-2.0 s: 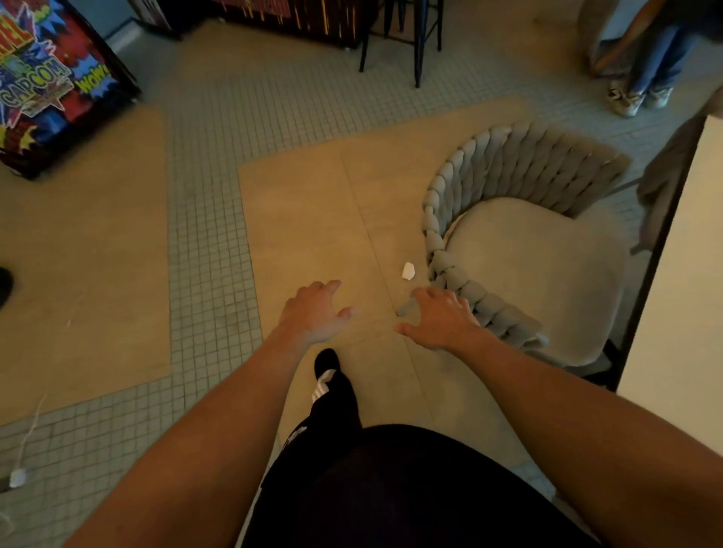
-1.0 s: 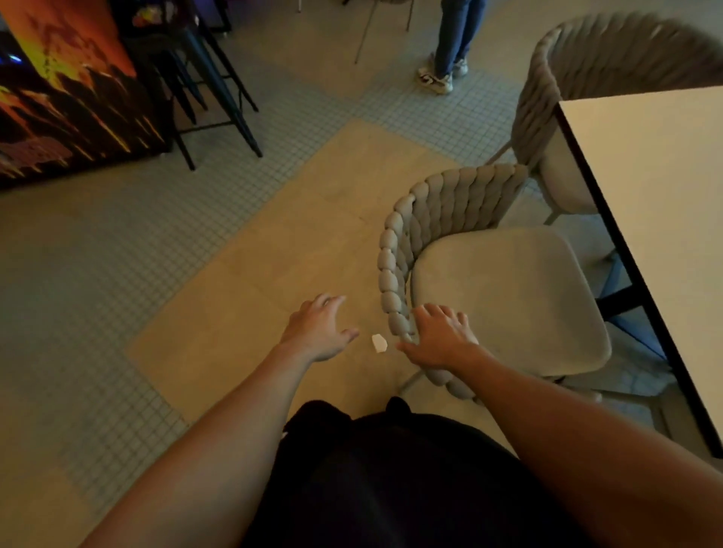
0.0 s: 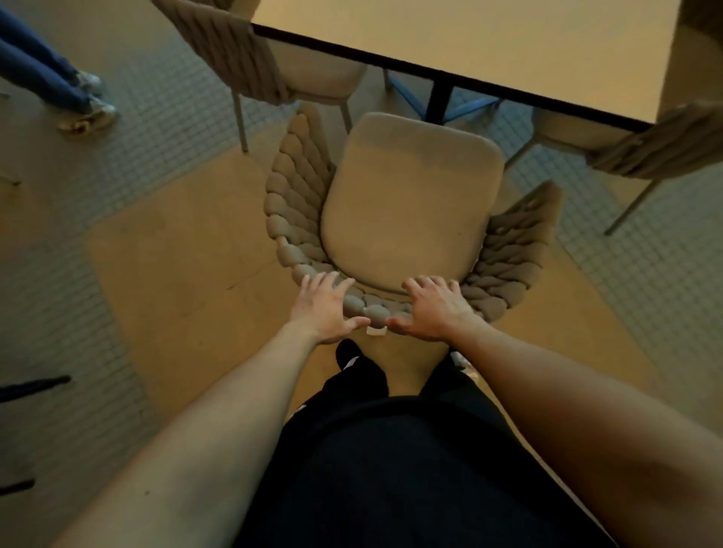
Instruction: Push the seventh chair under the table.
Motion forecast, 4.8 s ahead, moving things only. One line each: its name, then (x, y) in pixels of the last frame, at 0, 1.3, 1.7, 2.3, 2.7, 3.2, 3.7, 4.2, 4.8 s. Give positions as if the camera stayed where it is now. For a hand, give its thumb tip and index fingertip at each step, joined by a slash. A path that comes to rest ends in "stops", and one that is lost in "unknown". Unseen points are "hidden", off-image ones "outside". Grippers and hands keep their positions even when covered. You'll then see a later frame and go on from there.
left hand: (370, 317)/(350, 276) (376, 303)/(348, 285) (378, 300)/(351, 282) (378, 302)/(356, 276) (370, 292)/(356, 273) (328, 287)/(310, 260) (249, 252)/(228, 229) (150, 187)/(137, 163) (94, 98)/(86, 81)
right hand: (386, 319)/(407, 287) (385, 319)/(415, 305) (388, 316)/(417, 301) (388, 317)/(416, 298) (387, 319)/(417, 290) (352, 300)/(375, 262) (275, 265)/(300, 230) (183, 201)/(217, 170) (128, 116)/(161, 91)

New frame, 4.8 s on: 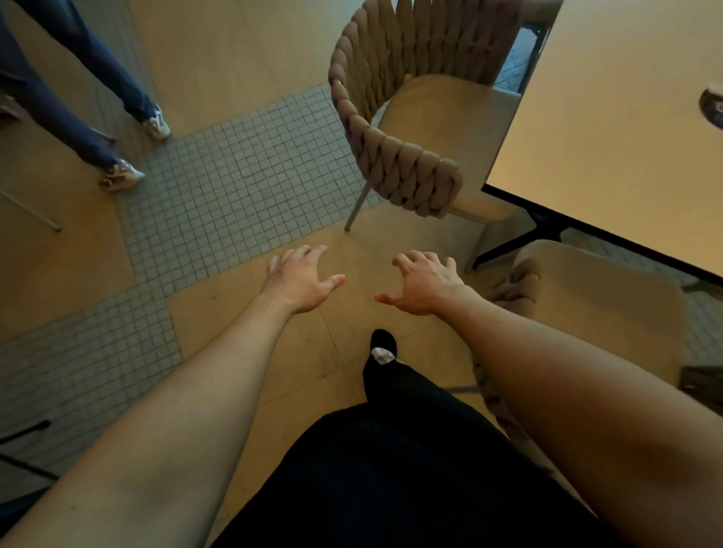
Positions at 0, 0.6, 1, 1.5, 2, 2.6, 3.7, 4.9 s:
gray woven-back chair: (435, 124) (435, 124) (435, 124) (435, 124) (435, 124) (435, 124) (418, 115) (445, 118)
left hand: (342, 272)/(322, 242) (289, 165)/(277, 142) (242, 102)/(240, 81) (273, 36)/(279, 17) (316, 1)/outside outside (336, 28)/(353, 35) (365, 42)/(375, 48)
right hand: (374, 294)/(395, 257) (316, 190)/(343, 169) (266, 123)/(301, 114) (293, 65)/(329, 68) (320, 24)/(356, 40) (335, 9)/(362, 44) (325, 33)/(335, 63) (355, 47)/(365, 75)

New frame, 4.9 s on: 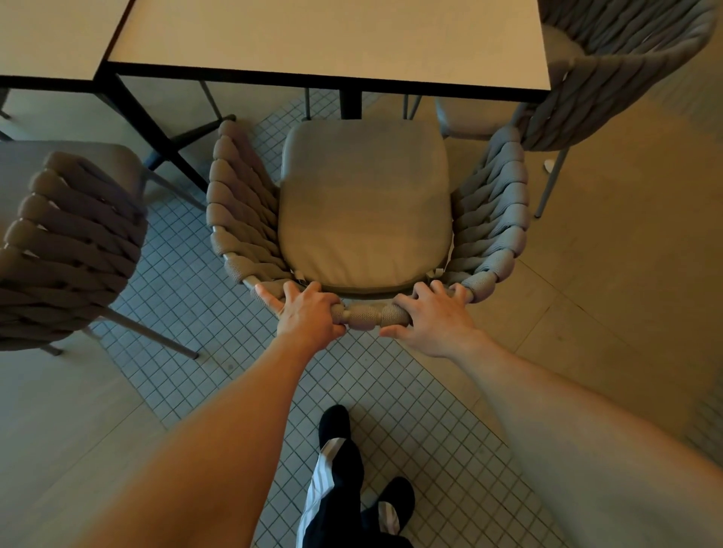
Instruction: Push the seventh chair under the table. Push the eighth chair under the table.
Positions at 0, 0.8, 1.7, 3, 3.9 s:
gray woven-back chair: (364, 217) (369, 213) (219, 210) stops
left hand: (346, 324)/(342, 309) (351, 316)/(344, 295) (347, 311)/(322, 284) outside outside
right hand: (378, 325)/(394, 307) (382, 322)/(400, 299) (372, 328)/(380, 284) outside outside

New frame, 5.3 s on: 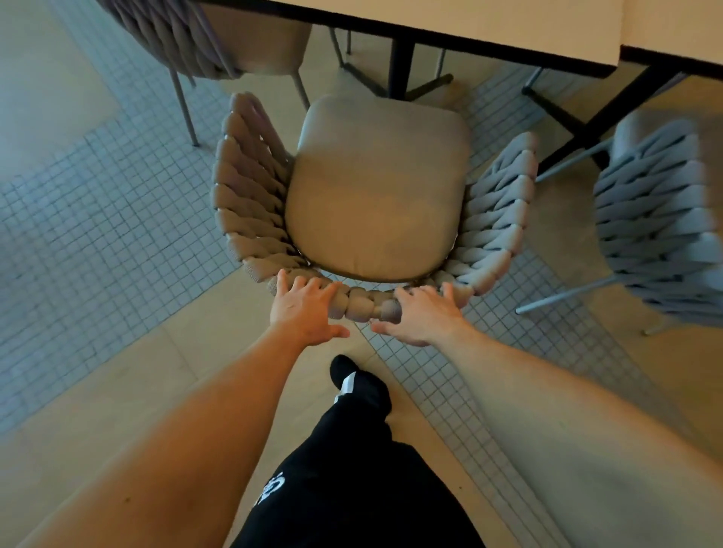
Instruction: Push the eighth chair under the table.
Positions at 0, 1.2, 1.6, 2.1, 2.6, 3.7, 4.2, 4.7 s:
gray woven-back chair: (373, 203) (394, 212) (412, 181) (423, 174) (424, 176) (420, 184) (424, 184) (438, 161)
left hand: (353, 328)/(337, 280) (353, 311)/(364, 297) (382, 269)/(387, 263) (411, 256)/(410, 248) (411, 258)/(413, 246) (424, 279)/(418, 243) (417, 235)/(396, 222) (352, 219)/(327, 206)
right hand: (369, 321)/(397, 291) (398, 323)/(423, 311) (427, 276)/(447, 269) (451, 260)/(468, 252) (454, 260)/(470, 251) (454, 272)/(470, 258) (443, 258)/(458, 235) (380, 243)/(393, 207)

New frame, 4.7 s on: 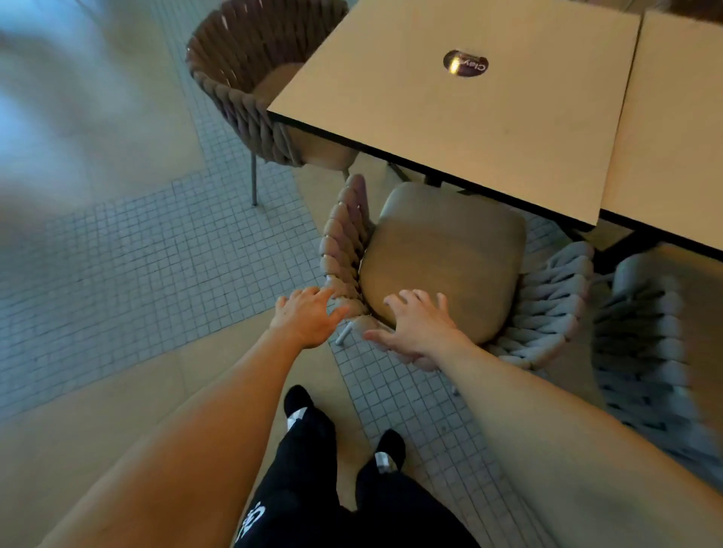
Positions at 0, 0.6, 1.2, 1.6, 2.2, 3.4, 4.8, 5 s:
taupe woven-back chair: (271, 96) (271, 96) (271, 96) (271, 96) (271, 96) (271, 96) (281, 64) (282, 68)
left hand: (348, 304)/(333, 288) (240, 260)/(228, 249) (146, 236)/(140, 228) (122, 201)/(121, 195) (116, 138)/(114, 137) (128, 24)/(141, 24) (198, 7)/(231, 18) (206, 17)/(233, 28)
right hand: (365, 328)/(387, 299) (256, 282)/(286, 252) (175, 247)/(206, 222) (157, 214)/(184, 194) (145, 147)/(171, 137) (143, 40)/(175, 45) (201, 8)/(223, 37) (203, 14)/(220, 46)

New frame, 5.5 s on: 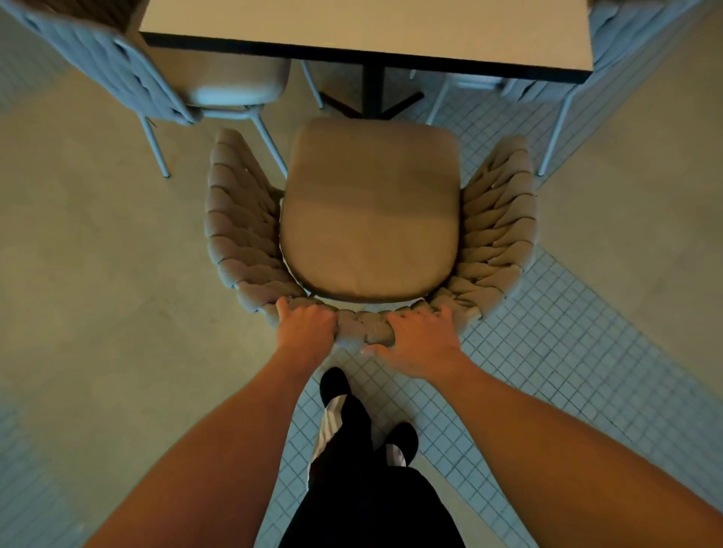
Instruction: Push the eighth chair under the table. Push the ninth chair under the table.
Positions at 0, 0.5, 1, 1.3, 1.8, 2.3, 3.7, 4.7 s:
taupe woven-back chair: (368, 224) (372, 214) (351, 198) (353, 197) (357, 198) (371, 175) stops
left hand: (324, 325)/(328, 330) (332, 308)/(337, 312) (303, 283)/(309, 280) (305, 284)/(307, 284) (309, 290)/(309, 285) (282, 285)/(265, 255) (1, 251)/outside outside
right hand: (362, 346)/(388, 320) (375, 322)/(396, 302) (336, 296)/(366, 286) (338, 295)/(367, 287) (338, 298)/(366, 285) (283, 288)/(313, 259) (37, 246)/(77, 212) outside

